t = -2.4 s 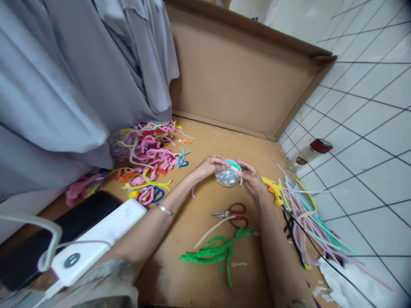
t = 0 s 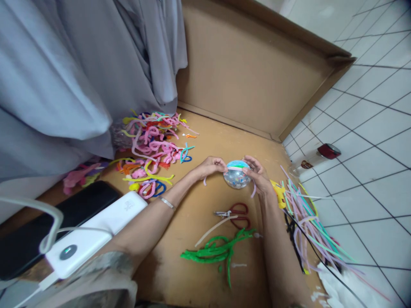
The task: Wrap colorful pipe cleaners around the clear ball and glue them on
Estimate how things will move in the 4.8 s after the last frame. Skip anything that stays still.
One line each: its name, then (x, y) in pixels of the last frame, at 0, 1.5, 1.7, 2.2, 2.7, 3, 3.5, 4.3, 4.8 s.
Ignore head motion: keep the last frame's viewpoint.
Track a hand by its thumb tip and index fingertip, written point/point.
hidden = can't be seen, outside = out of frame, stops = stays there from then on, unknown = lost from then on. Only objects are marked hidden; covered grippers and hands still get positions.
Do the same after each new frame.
clear plastic ball: (238, 175) (238, 173) (239, 173) (246, 175) stops
long pale pink pipe cleaner: (231, 168) (228, 165) (228, 165) (232, 164) (235, 168) (236, 167) (240, 170) (236, 164) (221, 163)
left hand: (228, 171)/(226, 170) (222, 168)/(221, 169) (219, 165)/(218, 166) (220, 165)/(221, 165) (227, 166)/(227, 166) (234, 164)/(231, 165) (237, 158)/(235, 153) (237, 159)/(234, 161) (227, 156)/(223, 157)
right hand: (242, 170)/(244, 158) (237, 165)/(238, 157) (243, 159)/(236, 158) (257, 153)/(245, 155) (238, 166)/(236, 166) (233, 168)/(230, 170) (237, 163)/(236, 168) (233, 164)/(233, 171) (235, 220)/(232, 216)

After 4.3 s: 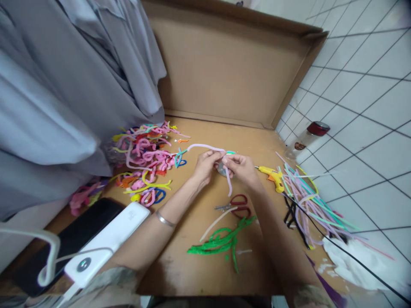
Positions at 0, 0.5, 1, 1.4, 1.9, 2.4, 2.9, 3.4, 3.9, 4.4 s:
long pale pink pipe cleaner: (224, 157) (212, 160) (211, 158) (213, 158) (216, 158) (217, 158) (221, 146) (228, 149) (218, 173) (218, 178)
red-handled scissors: (234, 206) (230, 208) (241, 219) (241, 215) (242, 210) (244, 176) (234, 166) (238, 168) (238, 183) (238, 187)
left hand: (225, 153)/(223, 155) (216, 151)/(212, 153) (217, 150)/(213, 154) (219, 150)/(215, 155) (221, 152)/(218, 157) (223, 152)/(220, 158) (224, 155)/(223, 155) (230, 158)/(226, 158) (229, 172)/(225, 172) (224, 180)/(225, 178)
right hand: (220, 158)/(223, 164) (236, 210)/(233, 207) (247, 204)/(242, 206) (246, 212)/(238, 208) (252, 211)/(244, 210) (237, 177)/(239, 161) (229, 166)/(229, 155) (233, 168)/(231, 161) (231, 182)/(229, 176) (232, 188)/(229, 181)

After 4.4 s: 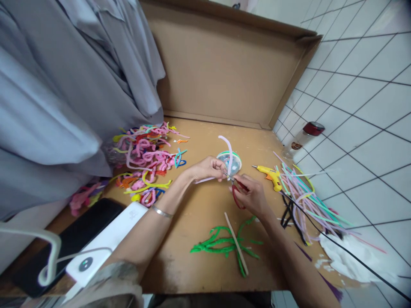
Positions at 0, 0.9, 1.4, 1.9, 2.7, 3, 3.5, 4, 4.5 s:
long pale pink pipe cleaner: (218, 177) (210, 171) (214, 172) (205, 170) (212, 175) (214, 175) (223, 164) (220, 154) (225, 158)
red-handled scissors: (237, 187) (236, 194) (237, 198) stops
left hand: (223, 180)/(224, 178) (224, 157)/(219, 160) (220, 147)/(213, 152) (210, 150)/(206, 152) (215, 155)/(212, 157) (217, 153)/(213, 157) (215, 146)/(210, 151) (208, 146)/(202, 149) (217, 149)/(219, 147)
right hand: (231, 187)/(228, 181) (240, 195)/(234, 191) (241, 202)/(238, 198) (231, 175)/(244, 155) (225, 167)/(234, 147) (226, 165)/(235, 146) (231, 155)/(227, 155) (234, 158)/(230, 163) (234, 159)/(230, 162)

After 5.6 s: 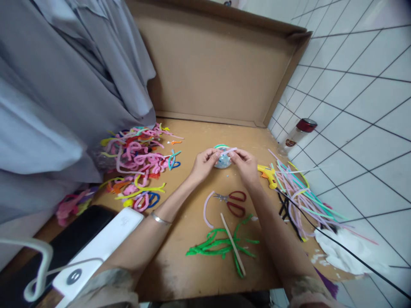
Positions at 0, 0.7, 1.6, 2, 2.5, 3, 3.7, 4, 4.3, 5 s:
long pale pink pipe cleaner: (224, 152) (229, 156) (231, 155) (231, 153) (231, 153) (223, 149) (227, 154) (224, 157) (222, 162) (218, 153)
left hand: (222, 152)/(221, 158) (230, 157)/(223, 165) (226, 156)/(217, 167) (217, 152)/(218, 163) (216, 152)/(211, 164) (208, 147)/(202, 158) (226, 159)/(217, 164) (225, 160)/(215, 165) (222, 163)/(212, 167) (205, 150)/(196, 153)
right hand: (229, 152)/(226, 154) (234, 148)/(233, 154) (243, 145)/(240, 152) (252, 142)/(248, 151) (252, 141)/(251, 149) (245, 144)/(242, 154) (242, 147)/(238, 153) (229, 155)/(224, 152) (225, 159)/(223, 163) (237, 155)/(233, 159)

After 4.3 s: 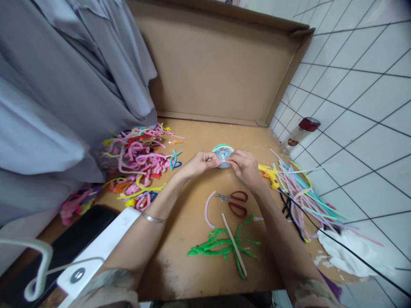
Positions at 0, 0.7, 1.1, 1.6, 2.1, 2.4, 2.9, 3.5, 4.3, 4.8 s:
long pale pink pipe cleaner: (223, 162) (220, 153) (217, 147) (219, 150) (219, 151) (224, 157) (216, 146) (211, 158) (221, 162) (220, 159)
left hand: (224, 163)/(214, 167) (206, 150)/(197, 153) (197, 137)/(195, 147) (203, 142)/(197, 152) (199, 144)/(198, 142) (223, 158)/(223, 157) (213, 150)/(213, 154) (210, 157)/(209, 162) (216, 163)/(216, 165) (215, 162)/(214, 164)
right hand: (226, 159)/(224, 163) (238, 155)/(235, 158) (242, 154)/(238, 157) (242, 154)/(239, 158) (237, 157)/(234, 159) (229, 159)/(228, 163) (234, 157)/(238, 149) (220, 165)/(234, 146) (214, 168)/(222, 148) (225, 162)/(223, 160)

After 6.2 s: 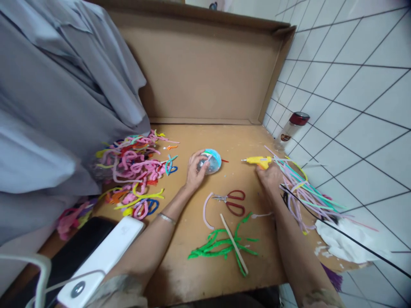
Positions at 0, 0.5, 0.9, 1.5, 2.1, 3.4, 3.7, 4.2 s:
yellow hot glue gun: (260, 162) (238, 145) (238, 151) (238, 155) stops
right hand: (259, 166)/(267, 165) (239, 151)/(246, 147) (241, 157)/(245, 153) (241, 160)/(244, 155) stops

